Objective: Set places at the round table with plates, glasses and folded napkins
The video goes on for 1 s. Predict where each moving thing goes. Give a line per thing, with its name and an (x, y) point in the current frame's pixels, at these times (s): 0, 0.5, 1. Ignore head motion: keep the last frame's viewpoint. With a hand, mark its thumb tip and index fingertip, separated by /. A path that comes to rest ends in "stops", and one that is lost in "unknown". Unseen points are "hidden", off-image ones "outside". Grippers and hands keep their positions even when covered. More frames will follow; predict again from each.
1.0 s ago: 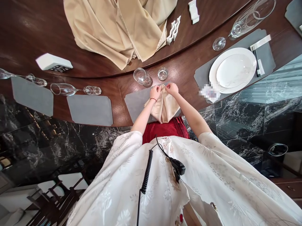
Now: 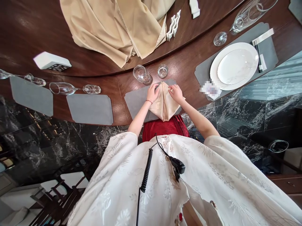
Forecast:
beige folded cloth napkin: (165, 102) (165, 100) (164, 94)
left hand: (158, 90)/(160, 87) (154, 113)/(158, 109) (153, 100)/(153, 104)
right hand: (169, 90)/(168, 89) (176, 110)/(170, 108) (174, 96)/(175, 100)

